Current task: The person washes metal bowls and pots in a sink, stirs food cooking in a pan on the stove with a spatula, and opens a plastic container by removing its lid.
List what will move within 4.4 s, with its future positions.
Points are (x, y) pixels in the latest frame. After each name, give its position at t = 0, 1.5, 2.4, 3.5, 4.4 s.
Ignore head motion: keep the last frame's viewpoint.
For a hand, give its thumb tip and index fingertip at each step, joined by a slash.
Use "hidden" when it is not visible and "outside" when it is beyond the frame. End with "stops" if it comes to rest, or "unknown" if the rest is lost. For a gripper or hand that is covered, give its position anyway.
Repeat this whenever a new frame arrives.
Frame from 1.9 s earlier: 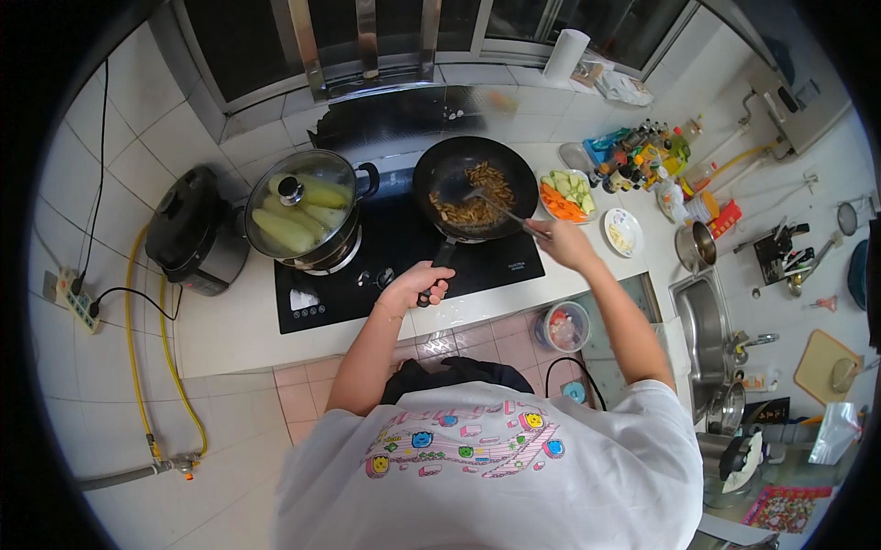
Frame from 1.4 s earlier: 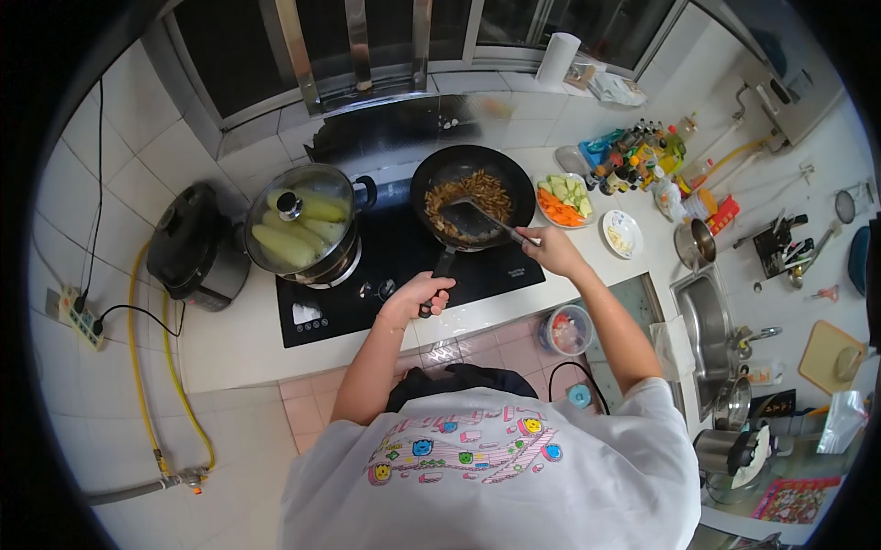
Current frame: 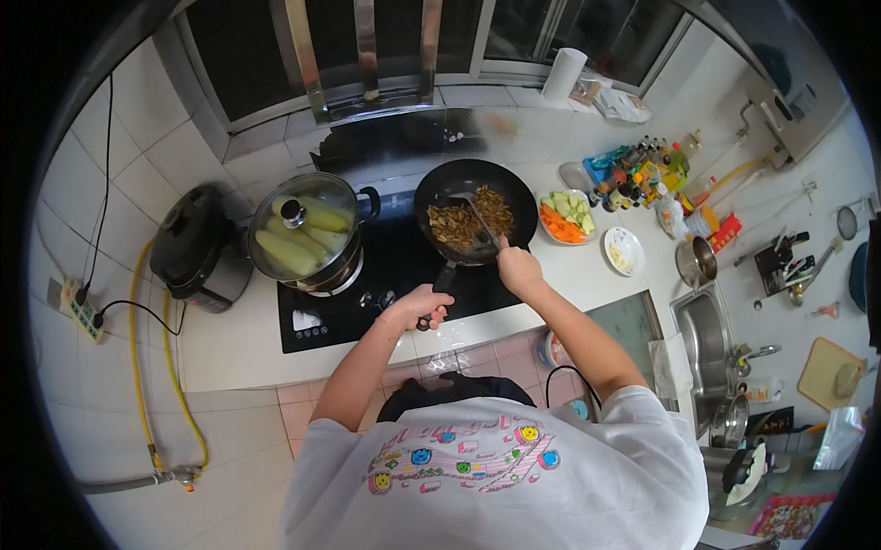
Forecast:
metal spatula: (485, 224) (478, 220) (477, 239) (536, 233) (481, 227)
right hand: (509, 260)/(507, 239) (497, 251)/(499, 245) (504, 279)/(505, 262) (555, 251)/(555, 254) (507, 257)/(494, 235)

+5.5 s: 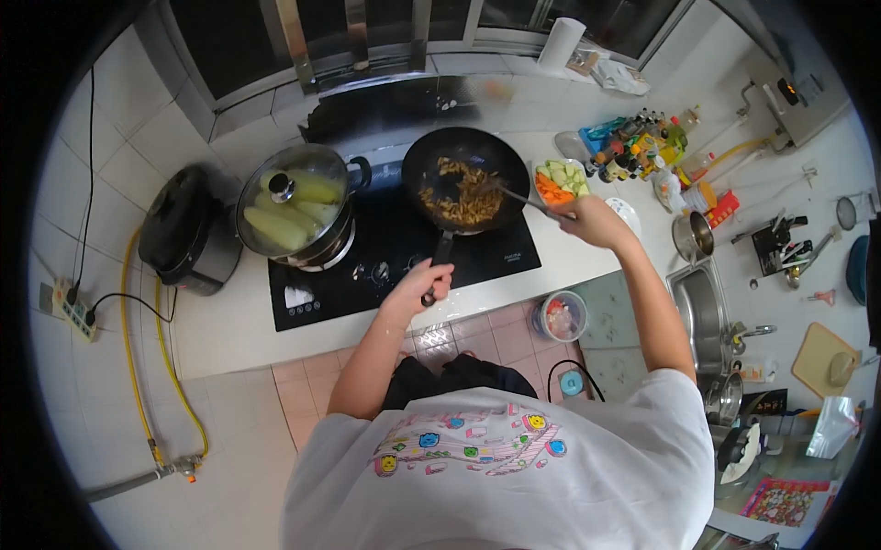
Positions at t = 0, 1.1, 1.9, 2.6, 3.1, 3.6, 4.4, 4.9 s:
black frying pan: (465, 179) (468, 178) (455, 194) (462, 179) (461, 177) stops
metal spatula: (527, 201) (547, 209) (524, 218) (502, 185) (496, 179) (493, 189) (543, 193) (515, 215)
left hand: (452, 268)/(443, 269) (462, 258)/(445, 269) (451, 288)/(434, 302) (463, 270)/(455, 270) (462, 269)/(450, 268) (464, 269)/(453, 267) (459, 274)/(449, 276) (461, 264)/(452, 263)
right hand: (561, 225)/(548, 212) (571, 240)/(565, 221) (576, 259)/(567, 244) (520, 208)/(519, 198) (526, 186)/(519, 188) (530, 206)/(518, 192) (575, 236)/(572, 217) (545, 250)/(540, 231)

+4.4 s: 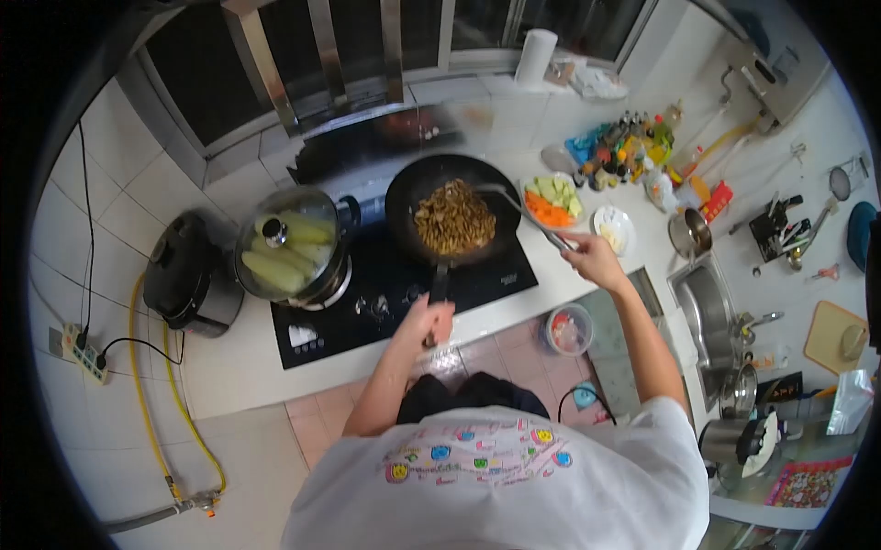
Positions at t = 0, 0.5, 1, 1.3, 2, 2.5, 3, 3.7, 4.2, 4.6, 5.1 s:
metal spatula: (529, 214) (503, 239) (493, 237) (494, 242) (493, 235) (527, 226) (487, 225) (497, 216) (520, 220) (500, 232) (495, 235)
left hand: (453, 304)/(443, 307) (455, 294)/(446, 293) (461, 300)/(452, 301) (459, 294)/(452, 298) (433, 276)/(431, 275) (461, 283)/(455, 294) (463, 288)/(453, 297) (461, 290)/(451, 299) (461, 291)/(452, 301) stops
right hand: (564, 254)/(560, 235) (537, 271)/(530, 252) (521, 273)/(518, 254) (523, 280)/(521, 260) (513, 278)/(516, 260) (583, 245)/(563, 228) (531, 231)/(530, 231) (529, 216)/(528, 217) (561, 222)/(557, 215) (546, 237)/(544, 239) (534, 242)/(534, 244)

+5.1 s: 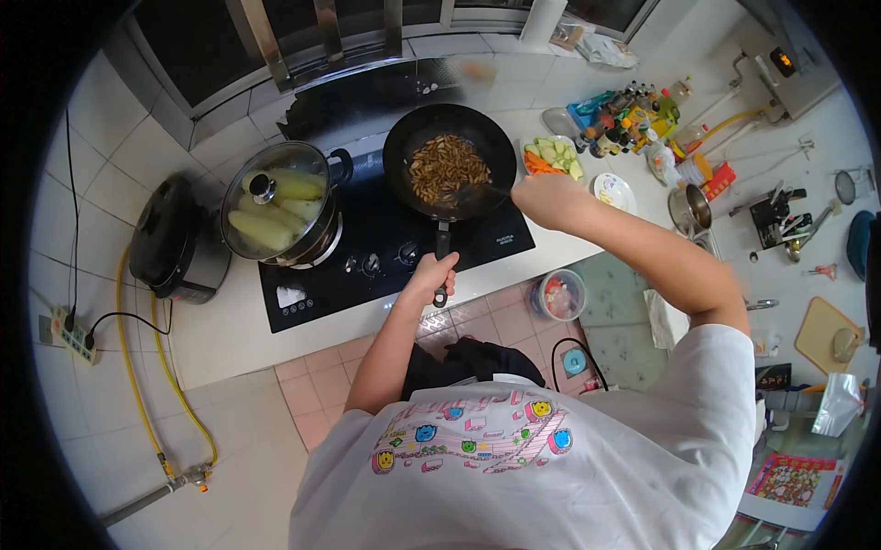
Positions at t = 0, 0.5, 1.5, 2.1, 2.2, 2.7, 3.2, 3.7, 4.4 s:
right hand: (537, 201)/(536, 203) (529, 223)/(529, 223) (533, 212)/(533, 213) (541, 218)/(540, 219) (536, 205)/(536, 205) (541, 203)/(542, 204) (538, 215)/(537, 215) (531, 225)/(531, 225) (525, 232)/(523, 233)

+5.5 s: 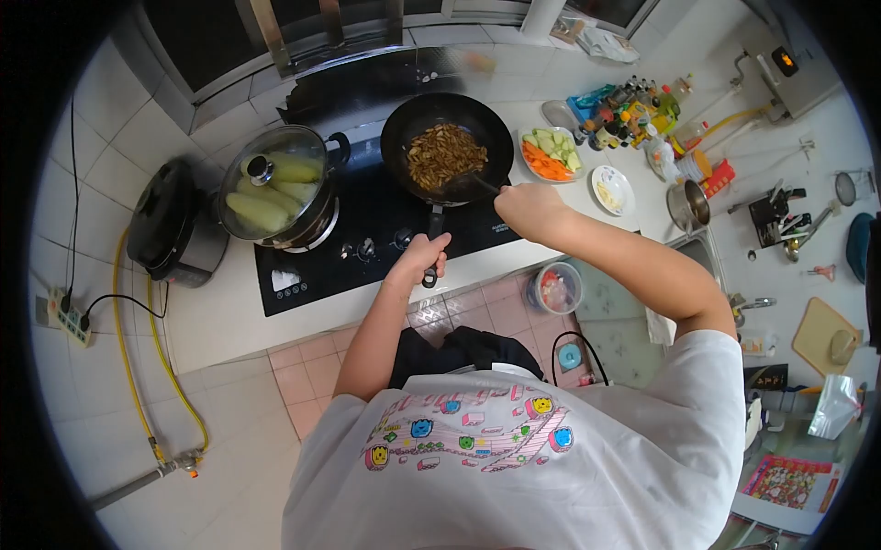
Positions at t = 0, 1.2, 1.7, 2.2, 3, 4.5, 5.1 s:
metal spatula: (483, 183) (456, 165) (522, 141) (482, 124) (520, 164) (469, 148) (500, 135)
right hand: (520, 216)/(519, 220) (487, 191)/(483, 189) (542, 143)/(547, 154) (516, 141)/(509, 136) (579, 170)/(554, 159) (511, 156)/(491, 142) (534, 162)/(529, 151)

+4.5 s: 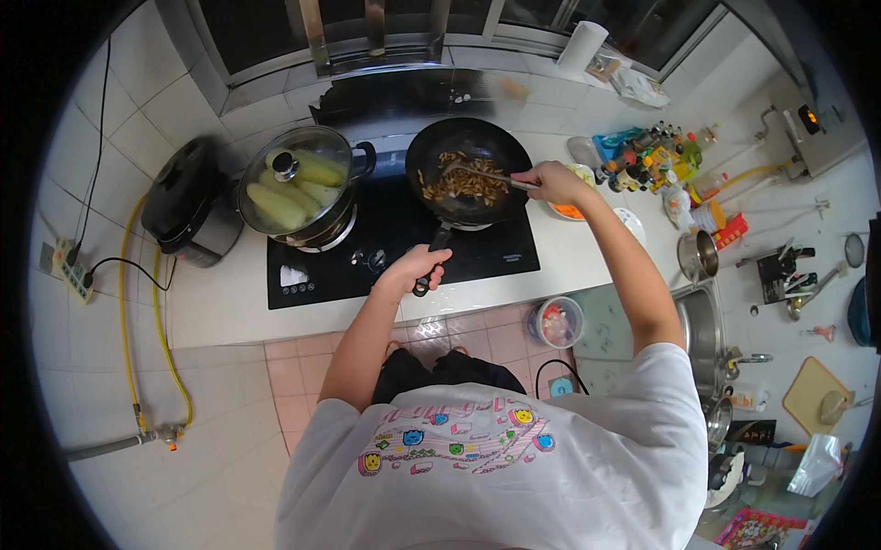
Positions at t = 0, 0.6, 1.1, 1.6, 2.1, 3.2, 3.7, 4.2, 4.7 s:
metal spatula: (491, 176) (524, 168) (527, 181) (534, 206) (509, 208) (518, 223) stops
left hand: (449, 252)/(439, 261) (452, 254)/(440, 257) (471, 253)/(461, 257) (462, 276)/(452, 284) (476, 270)/(467, 267) (470, 245)/(466, 262) (494, 340)/(507, 289) (530, 513)/(528, 502) outside
right hand: (531, 190)/(514, 174) (553, 200)/(550, 188) (554, 233)/(551, 216) (560, 250)/(558, 229) (526, 251)/(526, 227) (543, 268)/(554, 256) (510, 360)/(569, 356) (508, 530)/(538, 549) outside

